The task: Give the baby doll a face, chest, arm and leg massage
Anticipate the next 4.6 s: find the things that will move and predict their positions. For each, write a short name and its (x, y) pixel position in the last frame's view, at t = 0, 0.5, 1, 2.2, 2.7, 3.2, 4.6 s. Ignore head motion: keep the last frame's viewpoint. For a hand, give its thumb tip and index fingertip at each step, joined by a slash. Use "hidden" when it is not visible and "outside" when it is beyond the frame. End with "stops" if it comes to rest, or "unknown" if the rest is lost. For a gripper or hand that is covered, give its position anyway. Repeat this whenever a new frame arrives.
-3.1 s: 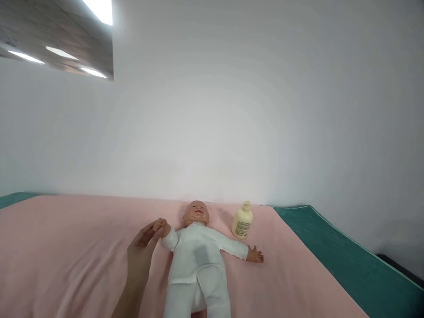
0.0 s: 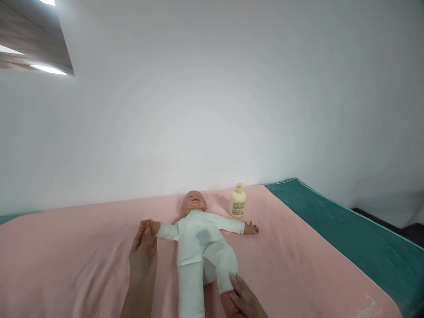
right hand: (212, 255)/(212, 240) (181, 204)/(181, 197) unknown

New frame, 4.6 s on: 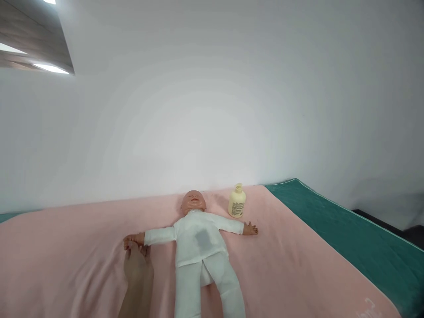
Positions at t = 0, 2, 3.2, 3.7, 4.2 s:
left hand: (134, 234)/(136, 228) (170, 203)/(166, 201) (161, 227)/(159, 220) unknown
right hand: (178, 195)/(180, 190) (174, 195)/(176, 190) (202, 263)/(201, 245) (180, 202)/(181, 198) (193, 225)/(192, 217)

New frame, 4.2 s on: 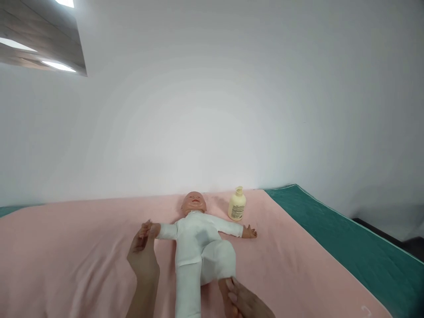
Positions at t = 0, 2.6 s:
left hand: (154, 227)/(148, 224) (194, 237)/(195, 222)

